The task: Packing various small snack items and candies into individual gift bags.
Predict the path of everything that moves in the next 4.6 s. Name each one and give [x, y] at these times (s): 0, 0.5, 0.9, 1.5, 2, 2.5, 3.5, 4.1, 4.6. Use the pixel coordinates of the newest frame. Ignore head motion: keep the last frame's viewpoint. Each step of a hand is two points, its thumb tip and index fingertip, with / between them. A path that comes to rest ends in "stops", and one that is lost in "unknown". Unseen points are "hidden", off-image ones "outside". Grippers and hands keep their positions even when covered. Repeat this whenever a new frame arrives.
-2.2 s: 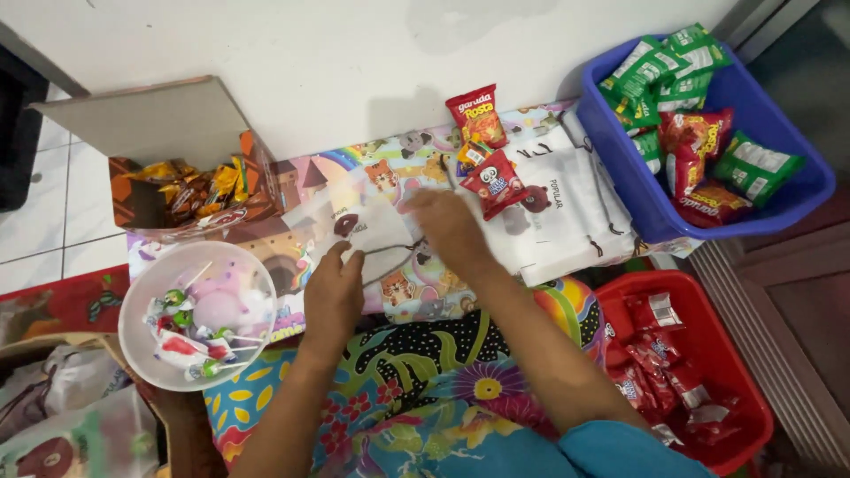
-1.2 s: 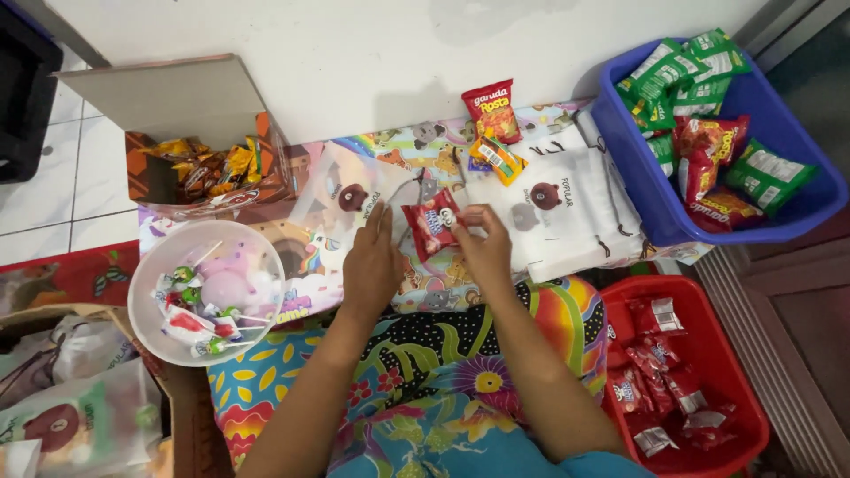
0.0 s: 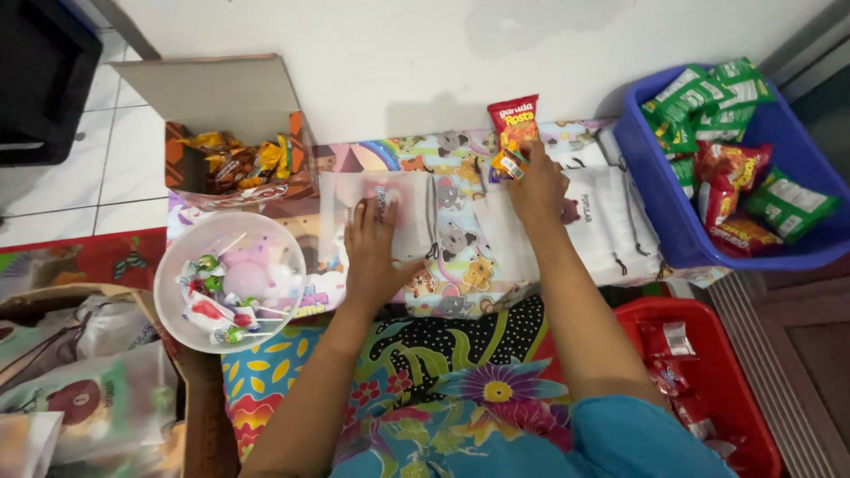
yellow wrapped snack bar: [509, 163] [461, 213] [434, 226] hidden hidden hidden hidden hidden hidden
red Garuda Rosta packet: [515, 125] [515, 125] [515, 125] [515, 125] [515, 125] [514, 130] [442, 222] [401, 220] [386, 217]
left hand: [429, 265]/[395, 199] [427, 259]/[393, 197] [419, 259]/[394, 202] [399, 262]/[403, 207] [390, 263]/[392, 204] [385, 254]/[391, 204] [409, 262]/[377, 199] [396, 243]/[390, 206] [392, 251]/[384, 206]
right hand: [507, 184]/[525, 151] [463, 218]/[474, 198] [424, 239]/[422, 212] [407, 241]/[414, 222] [458, 196]/[450, 189] [511, 137]/[550, 100] [454, 228]/[456, 209] [414, 229]/[405, 210] [510, 189]/[504, 159]

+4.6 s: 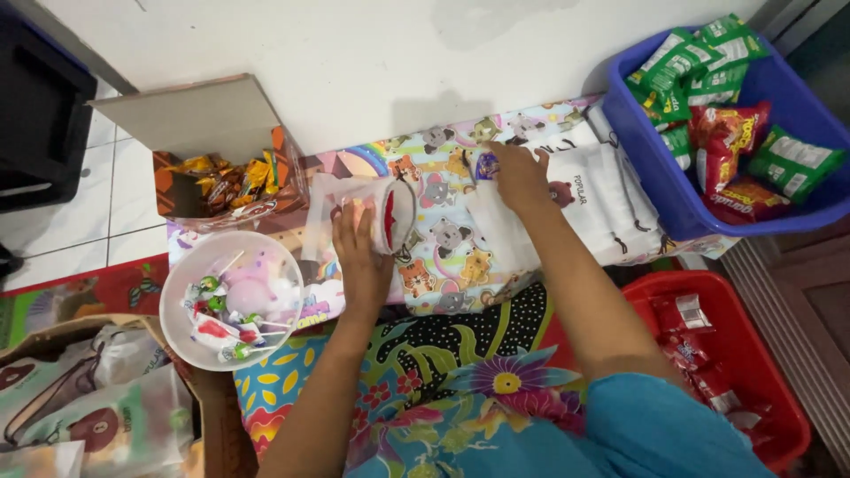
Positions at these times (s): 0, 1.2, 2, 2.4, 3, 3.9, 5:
translucent bear-print drawstring gift bag: [356, 215] [355, 211] [377, 218] [376, 227] [348, 214] [12, 441] outside
red Garuda Rosta packet: [376, 218] [377, 217] [374, 218] [373, 228] [336, 210] outside hidden
purple wrapped lollipop: [486, 166] [395, 198] [364, 186] hidden hidden hidden hidden
left hand: [385, 251]/[370, 207] [384, 235]/[369, 206] [308, 174]/[317, 172] [360, 217]/[339, 169] [313, 219]/[282, 187] outside [208, 324]/[204, 308]
right hand: [500, 176]/[491, 146] [363, 246]/[392, 208] [425, 199]/[410, 182] [474, 196]/[456, 185] [351, 264]/[377, 201] outside [266, 299]/[253, 288]

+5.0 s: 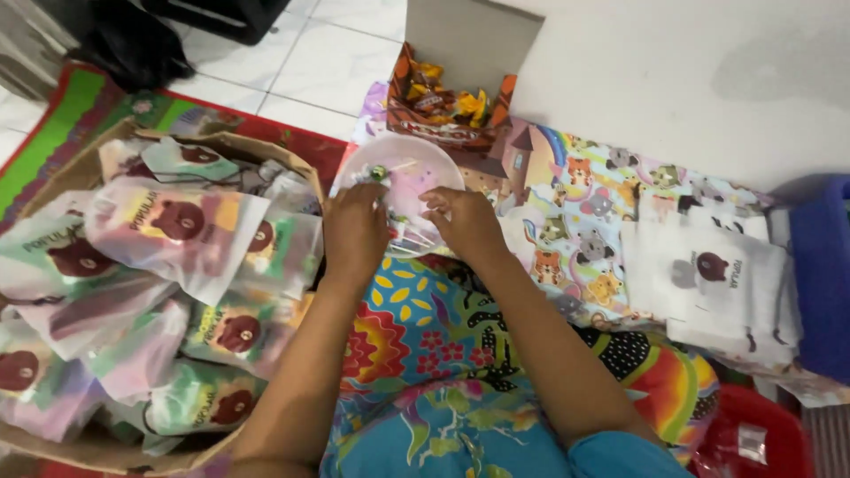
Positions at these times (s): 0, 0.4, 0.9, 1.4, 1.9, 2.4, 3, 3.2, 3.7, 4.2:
green lollipop: hidden hidden [527, 205] [519, 208] [511, 211] stops
green lollipop: hidden hidden [387, 185] [523, 205] [603, 237] stops
green lollipop: hidden hidden hidden [395, 175] [395, 175] [433, 174] [479, 174] [505, 174] [564, 146] [566, 146]
left hand: [380, 210]/[386, 195] [381, 199]/[387, 188] [386, 191]/[390, 178] [521, 212]/[520, 183] [461, 197]/[460, 184] [382, 176]/[385, 174] [466, 195]/[482, 181] [490, 194]/[505, 170] [374, 207]/[377, 193] [371, 212]/[374, 208]
right hand: [426, 217]/[422, 201] [425, 231]/[417, 215] [532, 224]/[532, 209] [526, 229]/[549, 187] [598, 246]/[609, 230] [561, 219]/[576, 197] [487, 189]/[482, 174] [502, 196]/[507, 162] [564, 165]/[558, 153] [554, 169]/[564, 146]

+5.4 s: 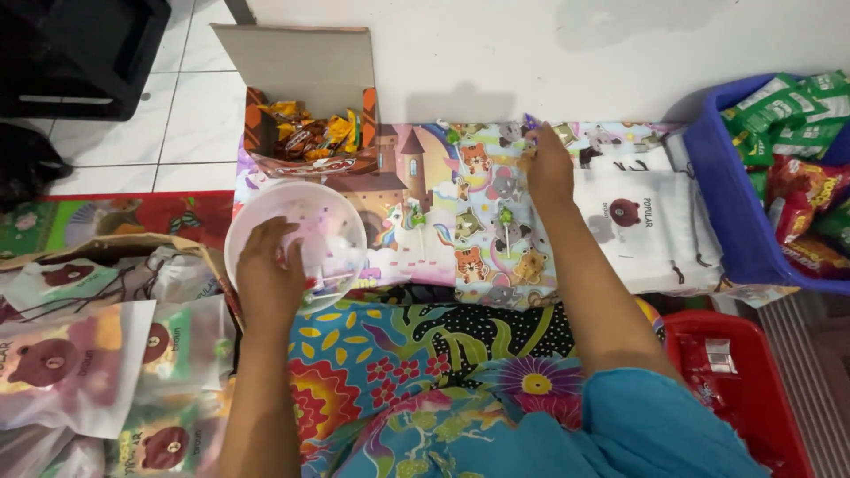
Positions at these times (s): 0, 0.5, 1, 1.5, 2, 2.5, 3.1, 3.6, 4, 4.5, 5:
green lollipop: [505, 215] [505, 215] [505, 215] [505, 215] [505, 215] [505, 215] [494, 221] stops
purple wrapped lollipop: [531, 126] [524, 145] [533, 141] stops
round red lollipop: hidden hidden hidden [482, 211] [597, 135] stops
left hand: [299, 242]/[297, 230] [263, 253]/[256, 232] [275, 228]/[280, 225] [442, 236]/[423, 208] [420, 258]/[418, 238] [317, 239]/[317, 225] [291, 265]/[290, 251] [255, 261]/[268, 245] [237, 259]/[224, 239] [247, 242]/[230, 228] [295, 213]/[289, 197]
right hand: [531, 158]/[530, 141] [511, 153]/[514, 128] [439, 212]/[439, 183] [481, 213]/[479, 201] [587, 162]/[593, 134] [514, 215]/[512, 192] [486, 227]/[482, 210] [477, 223]/[478, 202] [386, 252]/[380, 231] [341, 144]/[334, 128] [309, 164]/[305, 139]

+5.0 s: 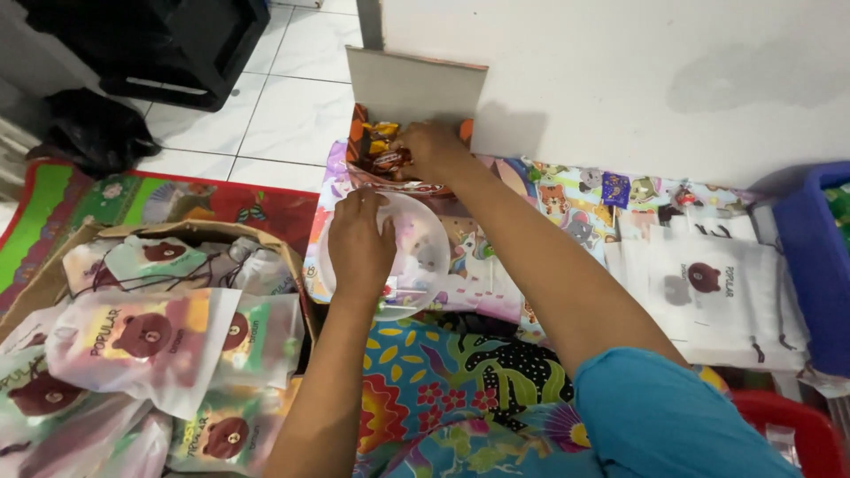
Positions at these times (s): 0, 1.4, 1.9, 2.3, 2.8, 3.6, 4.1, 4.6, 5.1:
yellow wrapped snack bar: hidden hidden [531, 158] [629, 183] [634, 191] [642, 196] stops
yellow wrapped snack bar: hidden hidden hidden hidden hidden [482, 119] [658, 215] [697, 197] [719, 206]
left hand: [385, 223]/[385, 207] [374, 134]/[383, 132] [518, 180]/[523, 174] [518, 187]/[519, 160] [427, 158]/[429, 135] [465, 140]/[472, 121] [599, 259]/[624, 248] [484, 196]/[488, 189] [396, 163]/[410, 147]
right hand: [396, 176]/[396, 152] [542, 198]/[562, 177] [542, 176]/[551, 146] [639, 192]/[664, 162] [643, 194]/[654, 174] [602, 202]/[612, 178] [667, 223]/[674, 202] [704, 212]/[716, 202] [646, 211]/[661, 197]

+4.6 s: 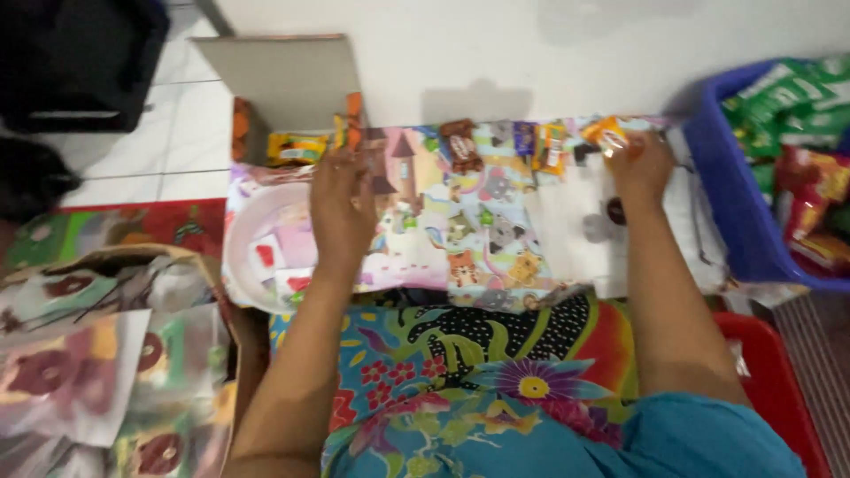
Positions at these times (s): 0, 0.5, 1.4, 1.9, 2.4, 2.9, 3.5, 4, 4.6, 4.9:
yellow wrapped snack bar: hidden hidden hidden [337, 131] [303, 109] [447, 209] [424, 228] stops
left hand: [365, 175]/[366, 167] [299, 156]/[312, 137] [360, 198]/[363, 175] [346, 144]/[332, 135] [312, 128]/[296, 119] [452, 252]/[446, 228] [420, 274]/[409, 239] [328, 198]/[310, 164] [323, 209]/[311, 180] [323, 197]/[311, 168]
right hand: [618, 149]/[626, 136] [533, 160]/[541, 144] [499, 224]/[511, 202] [497, 234]/[508, 216] [489, 218]/[496, 200] [444, 225]/[462, 206] [428, 249]/[434, 224] [423, 244]/[433, 213] [421, 249]/[422, 216] [425, 251]/[421, 217]

